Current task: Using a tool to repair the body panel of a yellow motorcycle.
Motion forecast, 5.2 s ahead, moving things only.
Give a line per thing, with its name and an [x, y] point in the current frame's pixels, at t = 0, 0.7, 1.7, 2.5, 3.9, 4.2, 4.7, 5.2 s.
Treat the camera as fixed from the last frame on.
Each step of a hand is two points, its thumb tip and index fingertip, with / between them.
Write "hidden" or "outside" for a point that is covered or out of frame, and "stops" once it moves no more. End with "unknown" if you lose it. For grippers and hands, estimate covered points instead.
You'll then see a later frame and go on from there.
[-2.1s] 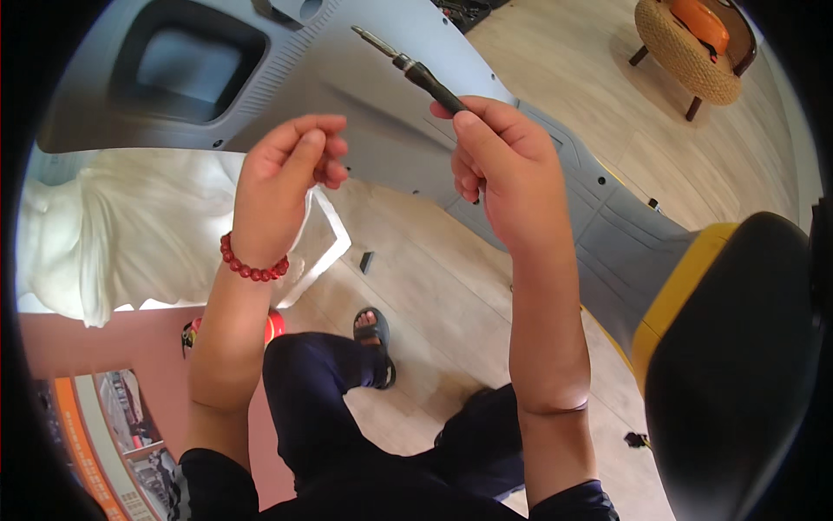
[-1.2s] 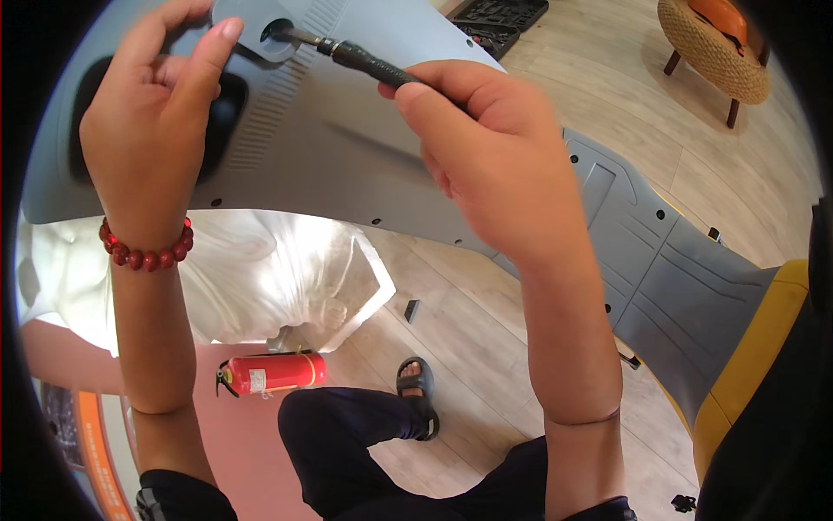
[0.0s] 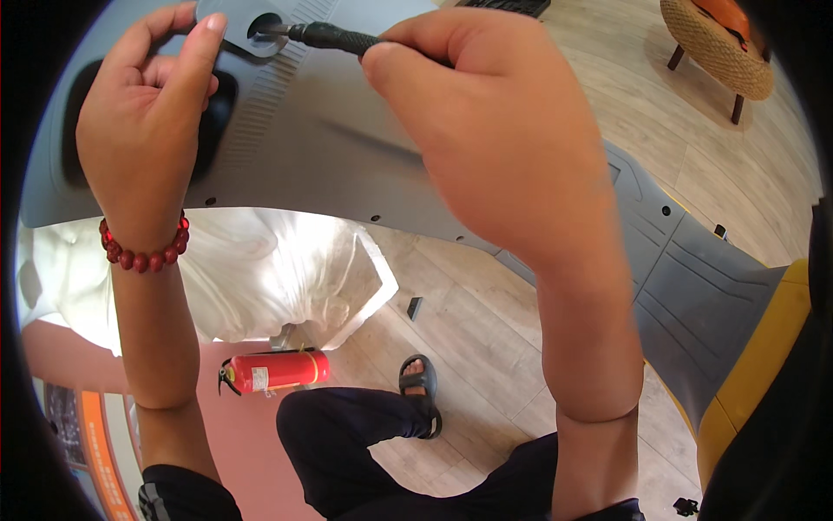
black-handled screwdriver: [338, 39] [372, 24] [339, 26] [304, 26] [342, 36] [346, 45] [294, 19] [312, 19]
right hand: [400, 79]/[423, 81] [376, 22]/outside [413, 12]/outside [385, 110]/[411, 61] [397, 83]/[418, 61] [422, 87]/[434, 77] [393, 114]/[415, 84] [402, 109]/[421, 83]

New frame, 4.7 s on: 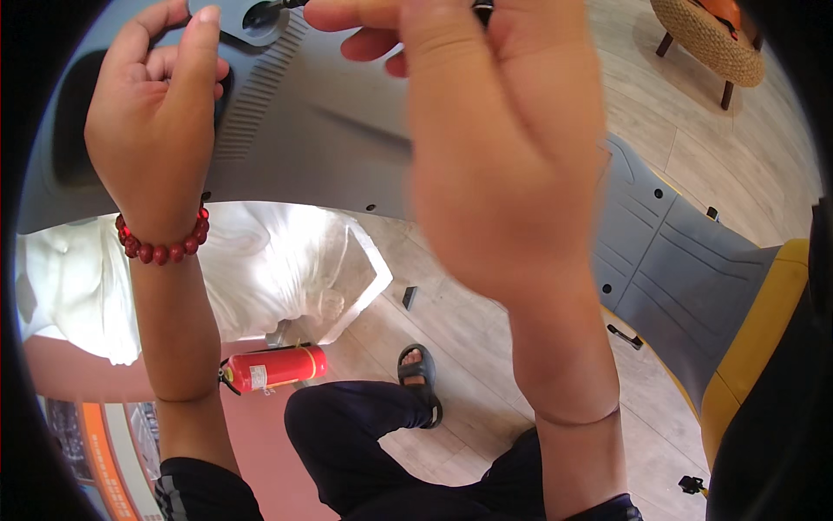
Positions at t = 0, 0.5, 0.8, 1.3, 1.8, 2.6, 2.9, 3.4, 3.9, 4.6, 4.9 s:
black-handled screwdriver: [297, 4] [316, 4] [361, 10] [338, 6] [343, 7] [372, 4] [345, 1] [356, 19] [363, 41] [336, 17] [343, 17]
right hand: [398, 98]/[419, 69] [407, 93]/[424, 68] [436, 51]/[448, 47] [440, 83]/[449, 84] [414, 81]/[425, 82] [468, 60]/[467, 77] [398, 83]/[411, 94] [407, 102]/[429, 117] [420, 50]/[413, 83] outside/[421, 57] [382, 18]/[444, 58]

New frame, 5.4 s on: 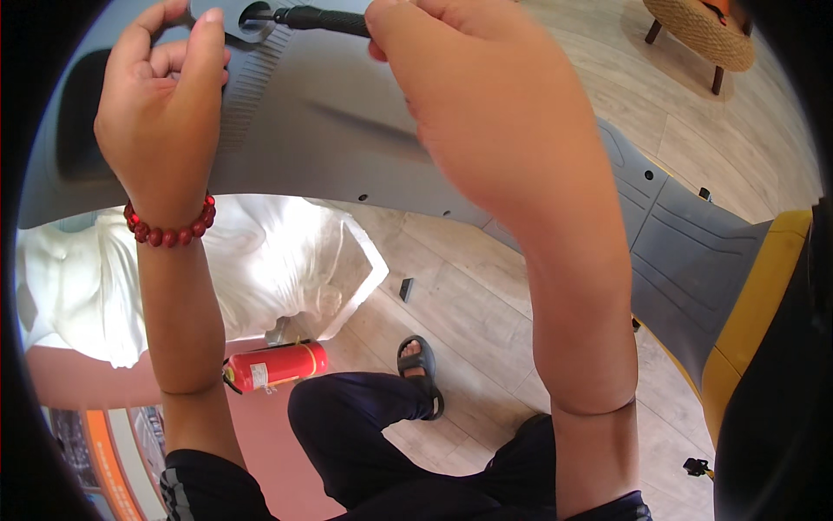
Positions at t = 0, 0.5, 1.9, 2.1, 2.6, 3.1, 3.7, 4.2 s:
black-handled screwdriver: [336, 21] [337, 20] [370, 32] [372, 24] [367, 37] [366, 50] [372, 50] [377, 37]
left hand: [219, 23]/[194, 12] [290, 41]/[340, 34] [335, 3]/outside [335, 1]/outside outside [336, 6]/[370, 23] [330, 11]/[358, 7] [336, 16]/[368, 10]
right hand: outside/[414, 59] [380, 49]/[399, 34] [433, 17]/[416, 24] [420, 26]/[415, 35] [413, 40]/[405, 94] [422, 73]/[413, 66] [411, 90]/[426, 71] [424, 71]/[419, 81]

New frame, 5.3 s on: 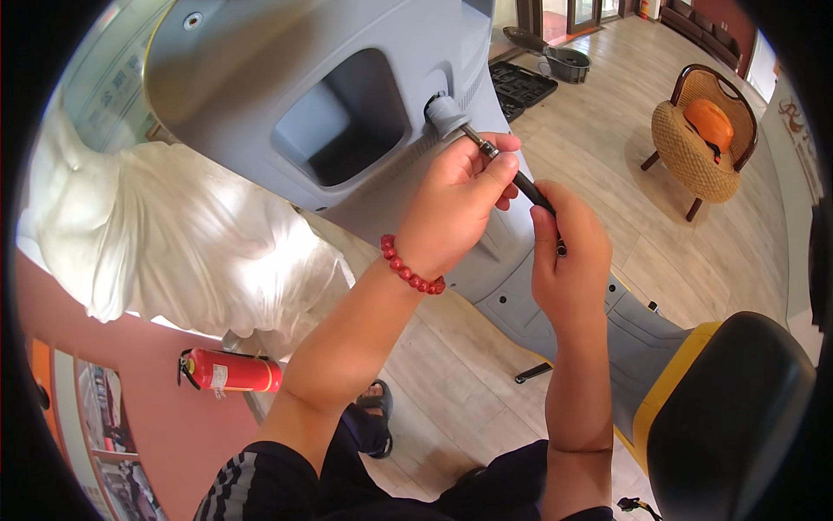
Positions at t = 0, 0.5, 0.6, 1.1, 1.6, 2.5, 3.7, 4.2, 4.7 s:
left hand: [506, 157]/[514, 150] [508, 158]/[518, 154] [508, 157]/[519, 154] [507, 158]/[515, 145] [462, 141]/[449, 145] [456, 125]/[481, 138] [452, 122]/[480, 126] [452, 123]/[479, 133] [449, 122]/[478, 126]
right hand: [541, 206]/[534, 191] [533, 211]/[524, 193] [547, 206]/[530, 191] [564, 200]/[543, 203] [536, 209]/[540, 185] [541, 199]/[509, 211] [572, 197]/[565, 173] [551, 207]/[516, 203] [586, 197]/[559, 178]

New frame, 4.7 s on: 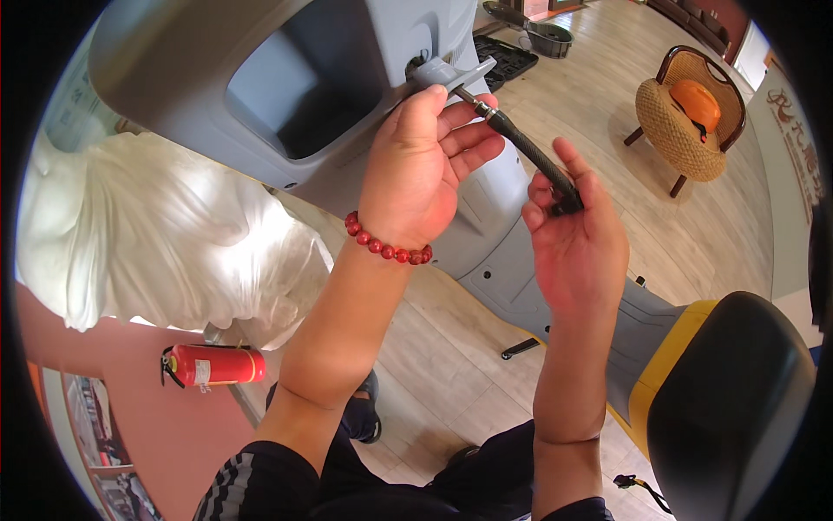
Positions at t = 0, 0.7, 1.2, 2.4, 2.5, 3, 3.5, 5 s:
black-handled screwdriver: [513, 134] [501, 146] [496, 149] [497, 154] [496, 148] [505, 152] [501, 153] [498, 146]
right hand: [584, 168]/[552, 147] [514, 185]/[548, 162] [523, 176]/[510, 178] [526, 171]/[485, 202] [523, 178]/[507, 199] [552, 159]/[555, 146] [540, 174]/[540, 176] [524, 173]/[519, 153]

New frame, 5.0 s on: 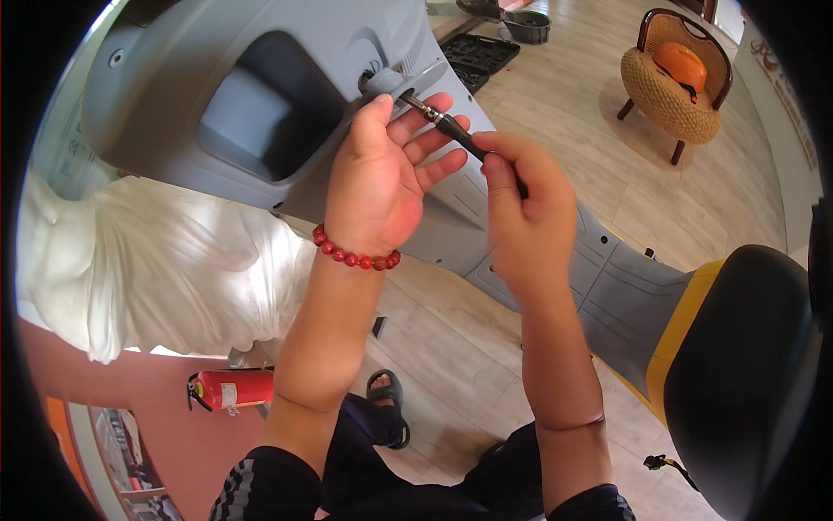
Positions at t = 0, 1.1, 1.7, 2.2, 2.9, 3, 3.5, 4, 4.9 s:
black-handled screwdriver: [462, 137] [470, 143] [471, 138] [467, 139] [482, 179] [506, 201] [577, 227] [571, 247] outside
gray plastic hook: [397, 83] [399, 83] [399, 82] [396, 87] [420, 111] [424, 121] [460, 276] [475, 331] outside
left hand: [381, 96]/[422, 97] [381, 96]/[421, 90] [382, 95]/[422, 93] [377, 97]/[421, 95] [392, 119]/[433, 112] [396, 132]/[436, 123] [435, 265]/[467, 269] [454, 324]/[477, 324] outside
right hand: [493, 158]/[483, 140] [533, 137]/[503, 131] [509, 169]/[508, 135] [522, 155]/[496, 149] [505, 205]/[493, 213] [529, 224]/[516, 228] [590, 250]/[574, 252] [581, 271]/[566, 268] outside

